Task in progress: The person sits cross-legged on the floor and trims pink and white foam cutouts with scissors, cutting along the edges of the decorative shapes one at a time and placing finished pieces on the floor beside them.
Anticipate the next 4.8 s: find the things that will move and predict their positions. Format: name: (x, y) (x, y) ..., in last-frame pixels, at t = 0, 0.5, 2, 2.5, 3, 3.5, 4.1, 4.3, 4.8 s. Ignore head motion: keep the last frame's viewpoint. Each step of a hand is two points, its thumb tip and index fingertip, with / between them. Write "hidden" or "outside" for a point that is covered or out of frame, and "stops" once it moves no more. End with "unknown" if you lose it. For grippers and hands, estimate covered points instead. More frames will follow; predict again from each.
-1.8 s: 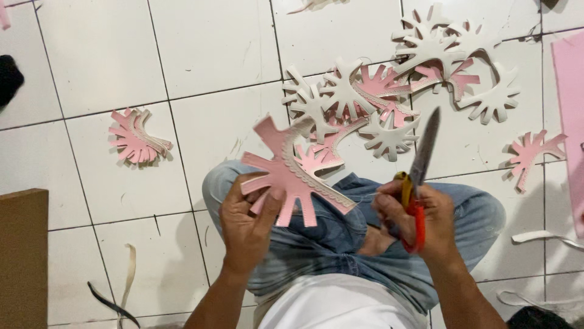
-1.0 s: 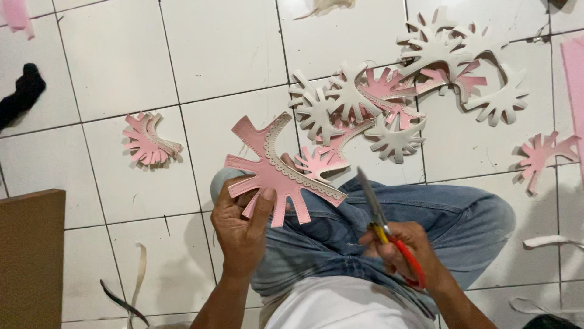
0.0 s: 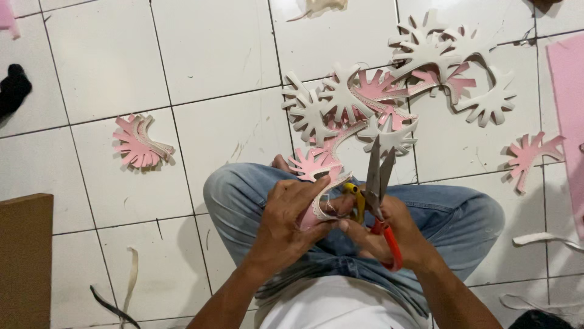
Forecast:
scissors with red and yellow handles: (376, 203) (411, 190) (404, 162) (449, 151) (430, 156) (419, 173) (400, 185) (378, 203) (354, 190)
pink and white lace-edged foam cutout: (318, 203) (322, 229) (331, 200) (162, 166) (146, 144) (141, 143) stops
pink and white lace-edged foam cutout: (316, 164) (316, 164) (316, 164) (316, 164) (316, 164) (316, 164) (310, 163) (295, 163) (289, 171)
left hand: (332, 228)/(326, 177) (330, 251)/(344, 223) (330, 230)/(326, 190) (194, 157)/(140, 140) (176, 147)/(135, 125) (304, 150)/(302, 132) (311, 169)/(303, 161) (296, 164)/(299, 166) (284, 174)/(290, 170)
right hand: (345, 227)/(340, 215) (347, 219)/(370, 188) (365, 191)/(372, 182) (415, 163)/(415, 166) (412, 169)/(422, 164) (403, 182)/(411, 183) (383, 192)/(388, 192) (367, 205)/(358, 214) (351, 199)/(337, 199)

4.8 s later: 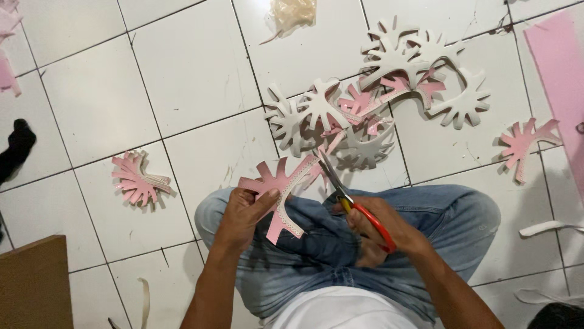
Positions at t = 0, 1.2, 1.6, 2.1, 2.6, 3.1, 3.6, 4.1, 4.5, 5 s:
scissors with red and yellow handles: (348, 199) (365, 190) (392, 178) (398, 191) (385, 219) (381, 245) (374, 233) (377, 171) (419, 149) (436, 146)
pink and white lace-edged foam cutout: (278, 189) (297, 230) (298, 233) (285, 237) (261, 191) (255, 194) (262, 202) (290, 206) (208, 209) (199, 214)
left hand: (275, 193)/(281, 187) (292, 219)/(295, 213) (288, 240)/(291, 238) (261, 248)/(273, 236) (255, 199)/(254, 190) (249, 204)/(246, 193) (256, 211)/(254, 202) (276, 211)/(283, 206) (197, 213)/(195, 205) (187, 205)/(189, 207)
right hand: (343, 210)/(334, 210) (360, 206)/(337, 210) (354, 226)/(354, 199) (370, 215)/(374, 204) (374, 252)/(374, 215) (412, 255)/(365, 264) (402, 250)/(371, 263) (344, 208)/(348, 194) (387, 181)/(394, 172) (398, 167)/(413, 159)

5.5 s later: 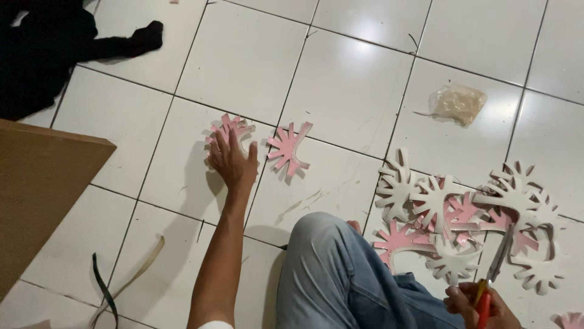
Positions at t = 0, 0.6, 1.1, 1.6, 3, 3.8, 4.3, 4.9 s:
scissors with red and yellow handles: (487, 283) (474, 279) (468, 263) (428, 240) (414, 286) (449, 298) outside (501, 325)
pink and white lace-edged foam cutout: (287, 149) (288, 144) (276, 140) stops
pink and white lace-edged foam cutout: (397, 239) (397, 239) (397, 239) (394, 237) (369, 240) (380, 266) (382, 293) (384, 285)
linked bunch of pink and white foam cutouts: (481, 216) (481, 216) (481, 216) (481, 216) (482, 220) (468, 224) stops
left hand: (264, 136)/(238, 117) (307, 167)/(303, 133) (314, 166)/(302, 136) (377, 244)/(378, 230) (354, 232)/(354, 225) (360, 258)/(358, 255) (363, 282)/(362, 276) (367, 274)/(366, 262)
right hand: (448, 276)/(454, 279) (447, 280)/(450, 276) (450, 258)/(463, 261) (413, 231)/(440, 232) (432, 294)/(379, 290) (443, 313)/(420, 300) outside outside/(449, 320)

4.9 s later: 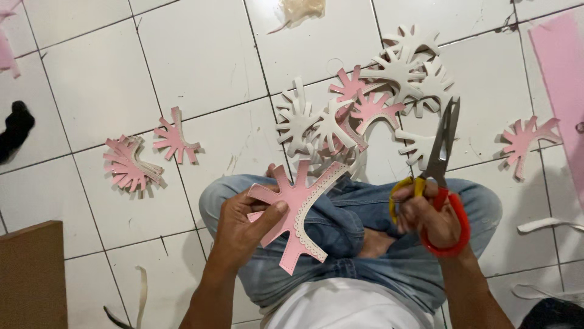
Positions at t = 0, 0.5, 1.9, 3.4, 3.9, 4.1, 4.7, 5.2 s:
scissors with red and yellow handles: (434, 178) (368, 213) (365, 214) (404, 198) (374, 215) (368, 218) (371, 193) (385, 182)
pink and white lace-edged foam cutout: (297, 207) (290, 208) (299, 220) (272, 188) (265, 190) (259, 186) (299, 214) (284, 190)
left hand: (283, 206)/(285, 195) (281, 210)/(277, 192) (289, 218)/(282, 199) (272, 200)/(277, 187) (260, 200)/(265, 187) (250, 196)/(256, 181) (290, 223)/(298, 210) (273, 199)/(273, 192)
right hand: (421, 200)/(399, 199) (361, 239)/(380, 198) (367, 237)/(391, 219) (379, 217)/(385, 210) (358, 247)/(374, 219) (353, 245)/(376, 204) (338, 234)/(338, 218) (360, 207)/(360, 203)

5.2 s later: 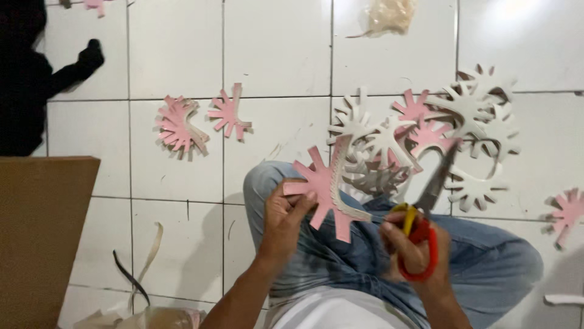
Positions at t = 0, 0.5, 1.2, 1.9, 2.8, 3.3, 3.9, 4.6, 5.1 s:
scissors with red and yellow handles: (422, 208) (465, 226) (433, 213) (393, 217) (412, 200) (408, 203) (433, 182) (393, 213) (398, 198)
pink and white lace-edged foam cutout: (326, 187) (231, 114) stops
pink and white lace-edged foam cutout: (385, 143) (385, 143) (385, 143) (366, 142) (365, 174) (368, 175) (339, 180) (335, 121) (338, 127)
linked bunch of pink and white foam cutouts: (431, 137) (431, 137) (431, 137) (448, 125) (440, 139) (435, 139) (423, 136) stops
left hand: (311, 193)/(312, 187) (220, 107)/(211, 110) (378, 143)/(390, 125) (374, 145)/(368, 137) (378, 171)/(373, 173) (379, 170)/(377, 171) (328, 138)/(346, 151) (344, 145)/(348, 140) (352, 150)/(354, 148)
right hand: (390, 226)/(389, 222) (446, 229)/(454, 227) (412, 214)/(415, 215) (409, 225)/(372, 233) (385, 224)/(421, 205) (385, 225)/(404, 206) (385, 193)/(395, 186) (422, 229)/(364, 222) (399, 226)/(380, 210)

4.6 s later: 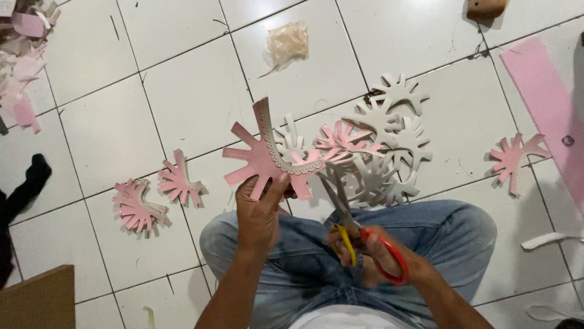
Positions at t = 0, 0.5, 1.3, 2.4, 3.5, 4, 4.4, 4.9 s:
scissors with red and yellow handles: (350, 225) (352, 208) (398, 168) (389, 181) (390, 204) (386, 217) (381, 193) (425, 184)
pink and white lace-edged foam cutout: (267, 160) (270, 165) (311, 244) (307, 223) (296, 220) (292, 221) (306, 229) (185, 188)
left hand: (281, 179)/(285, 173) (288, 183)/(291, 179) (309, 239)/(313, 230) (285, 213)/(290, 209) (275, 216)/(278, 206) (272, 217)/(273, 210) (289, 225)/(282, 215) (173, 181)/(172, 176)
right hand: (375, 234)/(332, 240) (356, 238)/(344, 222) (359, 209)/(355, 189) (356, 219)/(359, 202) (368, 220)/(373, 206) (371, 238)/(378, 221) (348, 222)/(353, 212) (403, 198)/(407, 189)

